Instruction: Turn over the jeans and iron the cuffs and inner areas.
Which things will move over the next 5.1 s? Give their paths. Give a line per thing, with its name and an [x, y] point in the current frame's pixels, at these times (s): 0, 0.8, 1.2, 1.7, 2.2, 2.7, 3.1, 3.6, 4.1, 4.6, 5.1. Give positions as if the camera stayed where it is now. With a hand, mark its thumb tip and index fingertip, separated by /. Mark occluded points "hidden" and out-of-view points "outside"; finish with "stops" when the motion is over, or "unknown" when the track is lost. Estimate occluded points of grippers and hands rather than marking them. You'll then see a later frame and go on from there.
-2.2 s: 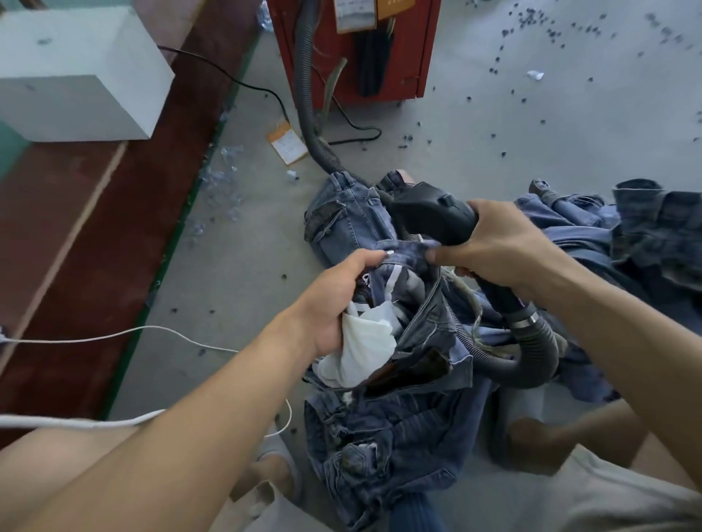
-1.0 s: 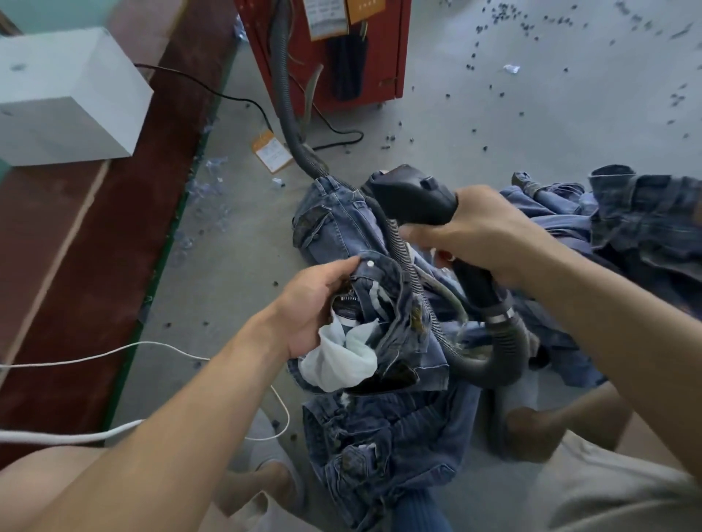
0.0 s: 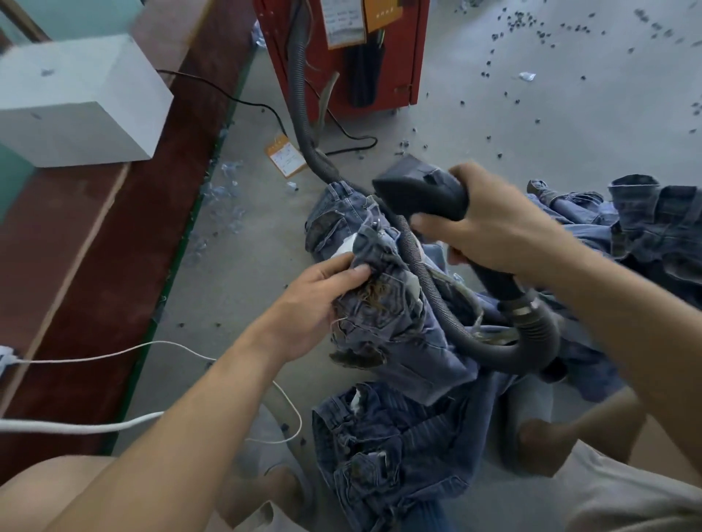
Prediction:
left hand: [369, 274]/[385, 264] [353, 266]/[391, 270] [342, 254]/[393, 269] [352, 264]/[370, 271] [339, 254]/[371, 261] [335, 253]/[366, 260] [326, 249]/[359, 254] [336, 267]/[352, 276] [306, 272]/[329, 276] [336, 302]/[331, 304] [330, 278]/[337, 284]
right hand: [414, 220]/[433, 194] [429, 295]/[420, 270] [433, 286]/[439, 269] [434, 287]/[440, 269] [432, 290]/[429, 270] [433, 292]/[439, 278] [432, 253]/[444, 243] [408, 286]/[403, 255] [411, 297]/[396, 271] [467, 309]/[445, 290] [462, 305]/[446, 292]

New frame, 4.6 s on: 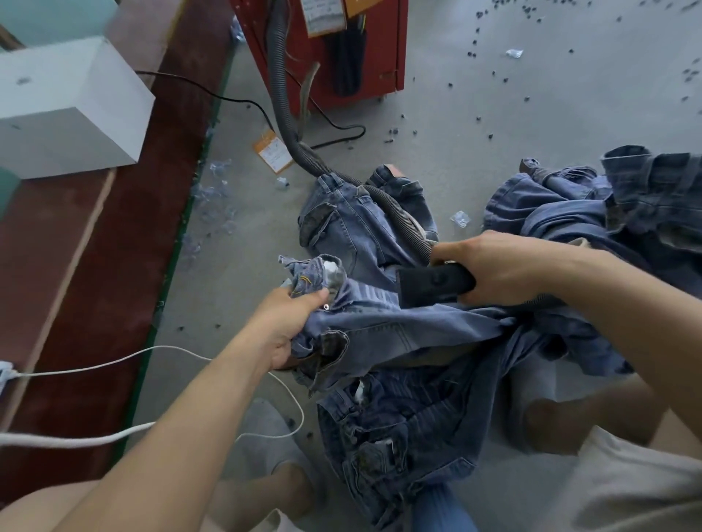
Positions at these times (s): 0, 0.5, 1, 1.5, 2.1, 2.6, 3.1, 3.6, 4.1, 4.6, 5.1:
left hand: [330, 294]/[326, 296] [321, 271]/[330, 276] [321, 266]/[334, 278] [319, 264]/[336, 276] [318, 259]/[359, 273] [321, 260]/[366, 271] [337, 271]/[337, 275] [344, 263]/[345, 271] [356, 258]/[357, 269] [356, 258]/[358, 271] [353, 258]/[349, 269]
right hand: [461, 292]/[437, 275] [456, 288]/[439, 276] [422, 294]/[402, 274] [457, 275]/[439, 256] [385, 278]/[369, 256] [402, 289]/[392, 270] [433, 263]/[430, 243] [446, 289]/[441, 270] [433, 295]/[426, 278] [425, 290]/[414, 271] [442, 259]/[442, 241]

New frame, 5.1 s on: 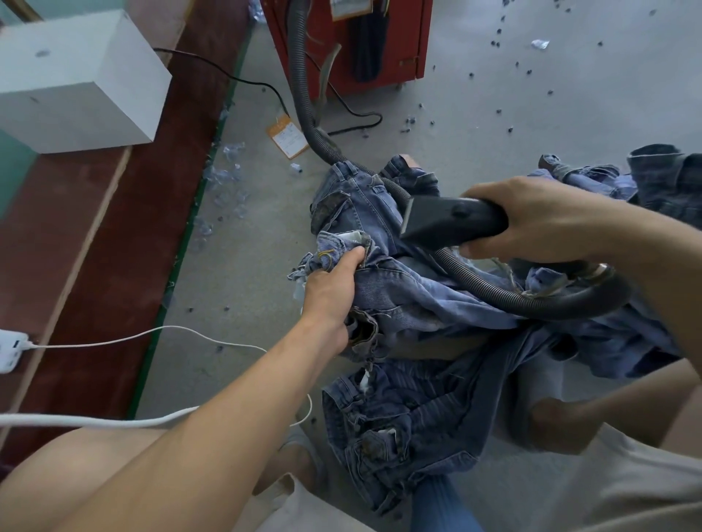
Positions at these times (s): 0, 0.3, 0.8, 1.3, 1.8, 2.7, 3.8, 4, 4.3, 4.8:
left hand: [369, 247]/[363, 258] [369, 253]/[373, 265] [331, 238]/[367, 267] [320, 239]/[366, 263] [324, 240]/[372, 258] [329, 233]/[369, 234] [332, 216]/[392, 217] [333, 220]/[389, 220] [405, 290]/[415, 270] [419, 299]/[421, 278]
right hand: [461, 251]/[462, 233] [432, 289]/[419, 272] [449, 240]/[445, 208] [450, 295]/[443, 270] [439, 261]/[438, 230] [409, 290]/[403, 259] [415, 257]/[426, 238] [414, 292]/[420, 270] [443, 219]/[454, 194] [415, 232]/[430, 217]

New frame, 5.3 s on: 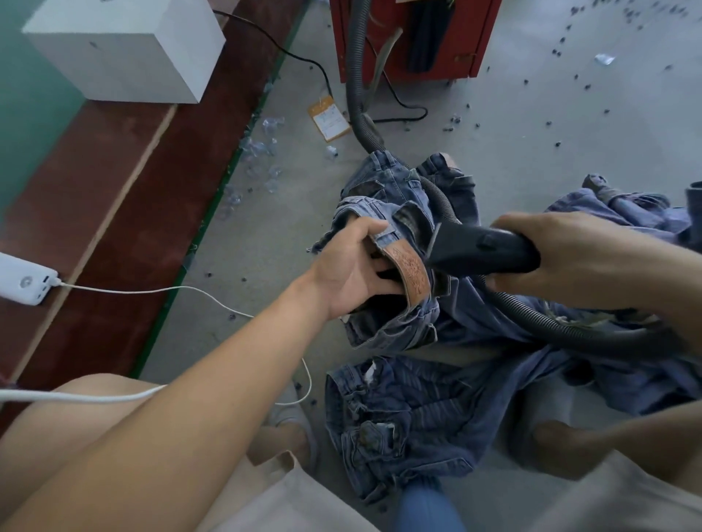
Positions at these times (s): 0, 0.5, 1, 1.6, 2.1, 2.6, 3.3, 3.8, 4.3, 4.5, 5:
left hand: [392, 227]/[408, 231] [381, 212]/[416, 218] [372, 241]/[376, 236] [375, 271]/[377, 253] [367, 232]/[379, 226] [343, 221]/[359, 218] [347, 236]/[365, 240] [342, 296]/[304, 319] [347, 267]/[347, 266] [368, 250]/[375, 241] [349, 271]/[341, 269]
right hand: [487, 279]/[494, 257] [473, 241]/[488, 220] [491, 281]/[491, 259] [487, 291]/[478, 271] [456, 319]/[448, 296] [459, 275]/[455, 246] [472, 246]/[488, 232] [462, 266]/[478, 252] [464, 279]/[469, 259] [475, 286]/[477, 261] [484, 291]/[482, 261]

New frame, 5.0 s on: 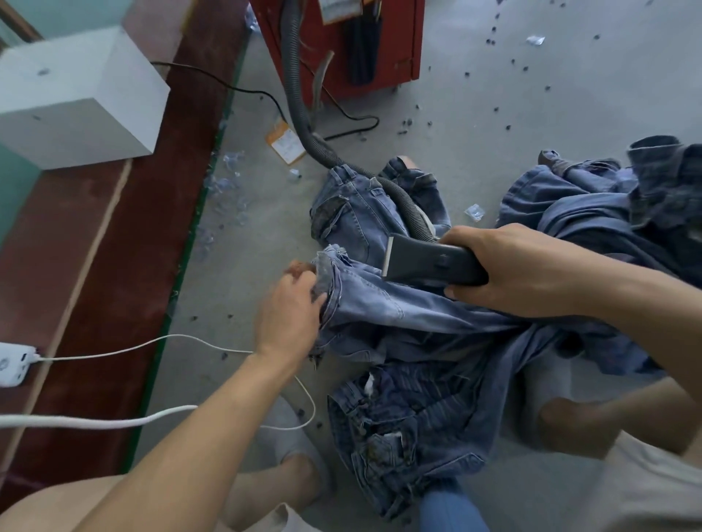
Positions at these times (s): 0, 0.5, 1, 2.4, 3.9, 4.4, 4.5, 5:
left hand: [320, 291]/[313, 291] [336, 260]/[343, 245] [353, 260]/[365, 240] [358, 261]/[376, 255] [364, 268]/[384, 257] [366, 283]/[393, 272] [360, 279]/[388, 270] [351, 278]/[374, 273]
right hand: [444, 288]/[437, 260] [444, 294]/[435, 262] [418, 270]/[426, 235] [415, 249]/[433, 240] [431, 246]/[441, 238] [427, 253]/[436, 245] [439, 251]/[445, 242] [428, 258]/[432, 248]

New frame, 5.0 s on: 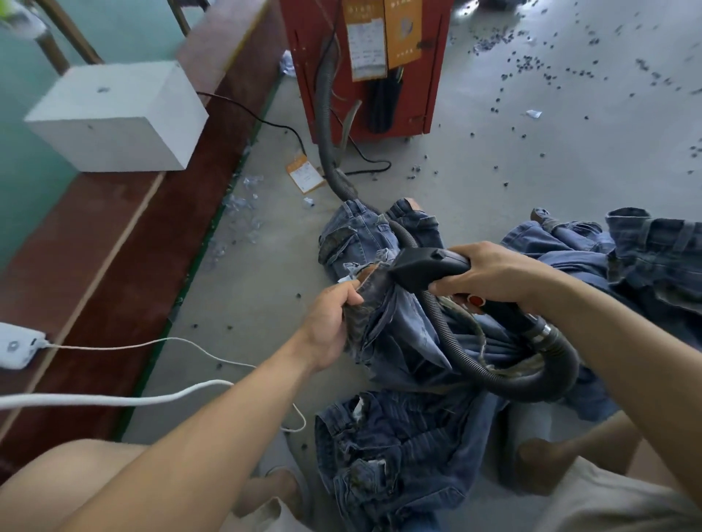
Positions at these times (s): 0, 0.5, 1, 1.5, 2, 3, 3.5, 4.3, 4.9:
left hand: [360, 299]/[382, 296] [353, 316]/[376, 313] [352, 301]/[372, 295] [352, 291]/[380, 284] [351, 289]/[380, 282] [371, 289]/[393, 281] [363, 284]/[390, 276] [369, 285]/[392, 278] [351, 284]/[373, 281]
right hand: [430, 289]/[434, 280] [440, 286]/[450, 279] [430, 295]/[436, 282] [424, 310]/[429, 296] [418, 307]/[427, 298] [423, 278]/[437, 281] [420, 289]/[435, 285] [425, 268]/[438, 272] [420, 283]/[433, 280]

